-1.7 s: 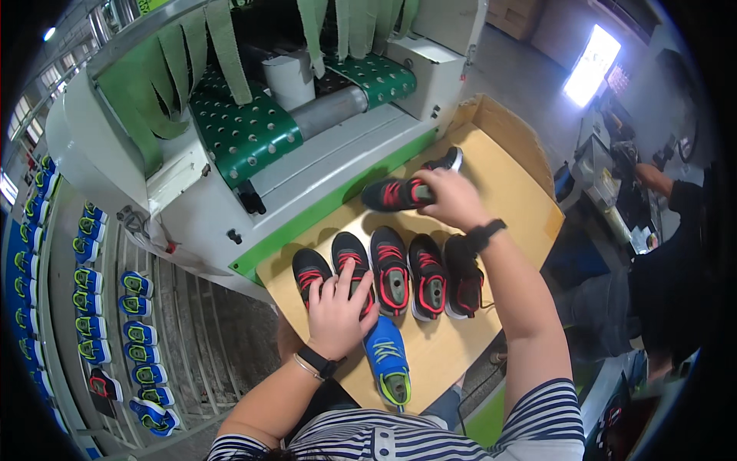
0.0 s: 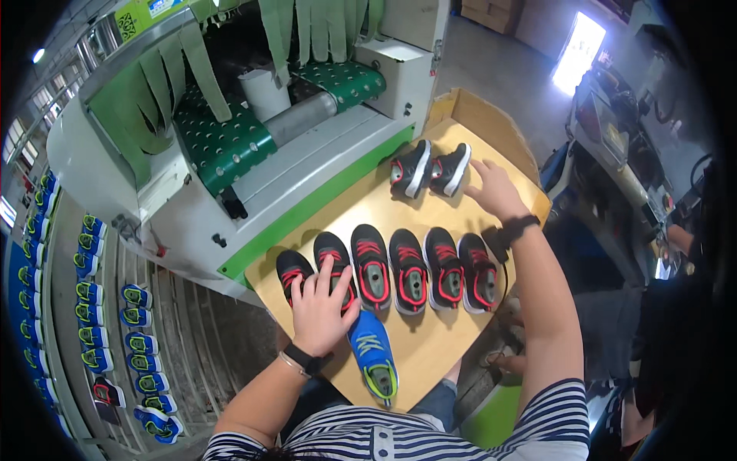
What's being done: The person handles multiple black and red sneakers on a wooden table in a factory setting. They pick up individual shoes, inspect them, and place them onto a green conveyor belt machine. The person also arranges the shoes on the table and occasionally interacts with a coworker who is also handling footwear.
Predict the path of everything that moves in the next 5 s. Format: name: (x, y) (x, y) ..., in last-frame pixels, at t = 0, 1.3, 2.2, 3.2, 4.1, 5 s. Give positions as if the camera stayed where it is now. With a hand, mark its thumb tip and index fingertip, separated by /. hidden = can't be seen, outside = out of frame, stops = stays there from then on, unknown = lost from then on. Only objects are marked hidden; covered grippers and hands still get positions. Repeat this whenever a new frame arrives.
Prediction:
black and red sneaker: (411, 168) (411, 168) (435, 190) (496, 247) (506, 248) (335, 230)
black and red sneaker: (450, 169) (508, 279) stops
black and red sneaker: hidden hidden hidden (421, 184) (309, 210) (295, 257)
left hand: (354, 302)/(346, 270) (348, 295)/(343, 265) (356, 301)/(348, 270) (419, 188)/(393, 191) (292, 202)/(286, 185) (319, 310)/(288, 274)
right hand: (464, 195)/(471, 168) (491, 274)/(512, 240) (439, 194)/(443, 171) (499, 267)/(510, 248) (497, 256)/(514, 238) (432, 277)/(429, 251)

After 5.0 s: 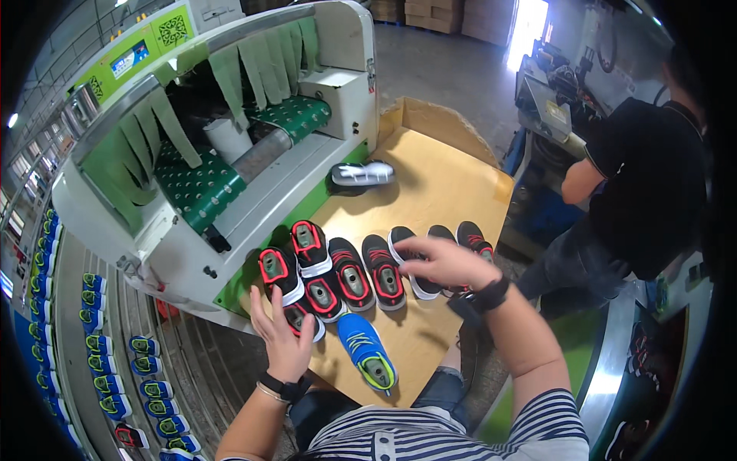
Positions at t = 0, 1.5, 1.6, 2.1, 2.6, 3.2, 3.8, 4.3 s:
black and red sneaker: (476, 242) (476, 252) (484, 244) (281, 92) (267, 92) stops
black and red sneaker: (363, 175) (193, 152) (194, 158) (187, 147) (187, 147) (187, 147) (187, 147) hidden
black and red sneaker: hidden hidden hidden hidden hidden (324, 207) (343, 206) (275, 192)
left hand: (310, 318)/(276, 288) (220, 154)/(175, 144) (217, 157)/(176, 152) (303, 283)/(269, 242) (318, 323)/(305, 292) (348, 328)/(353, 299) (355, 322)/(351, 290) (285, 211)/(237, 174)
right hand: (405, 269)/(400, 247) (477, 267)/(492, 239) (487, 249)/(500, 224) (296, 105)/(297, 72) (446, 201)/(430, 176) (436, 220)/(445, 193) (338, 203)/(352, 191) (476, 226)/(475, 205)

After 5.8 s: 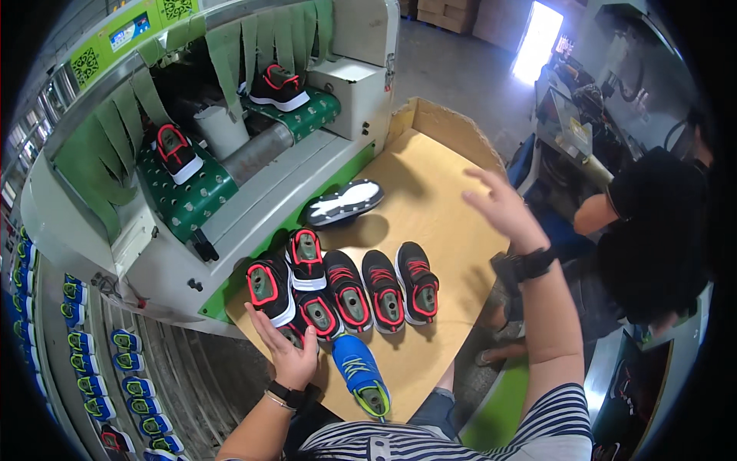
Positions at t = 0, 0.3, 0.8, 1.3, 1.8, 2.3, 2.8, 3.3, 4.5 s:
black and red sneaker: (343, 203) (355, 229) (394, 210) (272, 215) (169, 161) (155, 165) stops
black and red sneaker: (417, 282) (417, 282) (417, 282) (421, 287) (405, 206) (269, 90) (257, 101) stops
black and red sneaker: hidden hidden hidden hidden hidden hidden hidden (384, 214) (430, 289)
left hand: (310, 330)/(257, 307) (309, 332)/(258, 312) (315, 319)/(235, 287) (259, 214)/(233, 172) (206, 163)/(161, 154) (307, 322)/(272, 287) (293, 322)/(248, 301) stops
right hand: (461, 198)/(464, 171) (380, 254)/(359, 206) (423, 233)/(412, 211) (419, 291)/(433, 254) (425, 214)/(445, 178) (299, 142)/(288, 121) (419, 356)/(427, 317) (421, 349)/(429, 313) (409, 304)/(428, 266)

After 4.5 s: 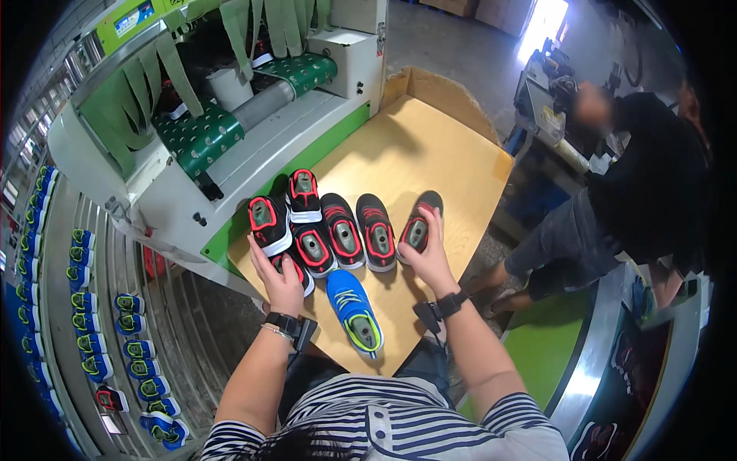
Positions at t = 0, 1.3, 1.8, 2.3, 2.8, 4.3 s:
black and red sneaker: hidden (387, 126) (387, 126) (387, 126) (387, 126) (361, 112)

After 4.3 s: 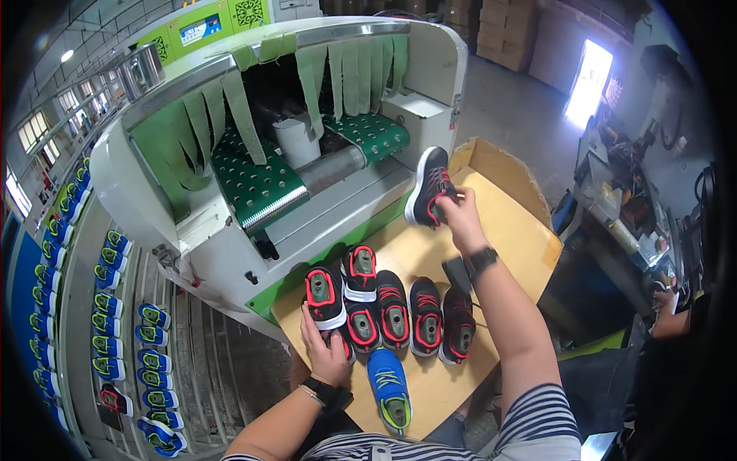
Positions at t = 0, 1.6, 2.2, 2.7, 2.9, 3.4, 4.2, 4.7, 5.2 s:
black and red sneaker: (430, 188) (437, 395) (434, 399) (443, 399) (470, 377) (487, 321) (487, 321) (506, 270) (351, 117)
black and red sneaker: hidden (428, 242) (428, 242) (428, 242) (428, 242) (428, 242) (398, 233) (253, 156) (252, 156)
left hand: (337, 335)/(306, 306) (392, 375)/(394, 365) (391, 376)/(392, 372) (375, 375)/(377, 379) (371, 371)/(371, 374) (372, 360)/(382, 346) (412, 265)/(368, 214) (266, 146)/(230, 143) (345, 309)/(345, 281)
right hand: (438, 199)/(449, 188) (455, 421)/(466, 388) (450, 424)/(467, 391) (459, 417)/(475, 380) (485, 396)/(504, 363) (489, 297)/(506, 277) (495, 298)/(513, 243) (508, 280)/(528, 253) (371, 138)/(389, 106)

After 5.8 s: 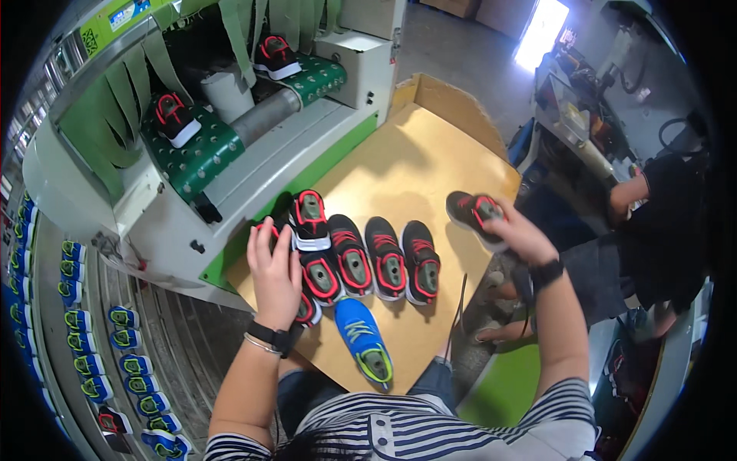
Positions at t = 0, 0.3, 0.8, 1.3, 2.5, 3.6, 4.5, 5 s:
black and red sneaker: (268, 236) (268, 249) (273, 249) (272, 254) (277, 250) stops
black and red sneaker: (478, 217) (458, 265) (450, 263) (451, 269) (454, 265) (272, 52) stops
black and red sneaker: hidden hidden (421, 144) (421, 144) (352, 253) (165, 112) stops
black and red sneaker: hidden hidden hidden hidden hidden (378, 160) (411, 285) (202, 126)
left hand: (290, 256)/(284, 228) (294, 267)/(247, 243) (295, 277)/(254, 254) (297, 284)/(254, 262) (349, 291)/(326, 240) (307, 286)/(256, 260) (396, 335)/(372, 246) (234, 131)/(173, 128)
right hand: (481, 223)/(479, 203) (451, 284)/(472, 264) (447, 282)/(469, 261) (434, 170)/(452, 148) (439, 289)/(467, 255) (352, 102)/(361, 89) (463, 265)/(470, 206) (425, 279)/(446, 248)

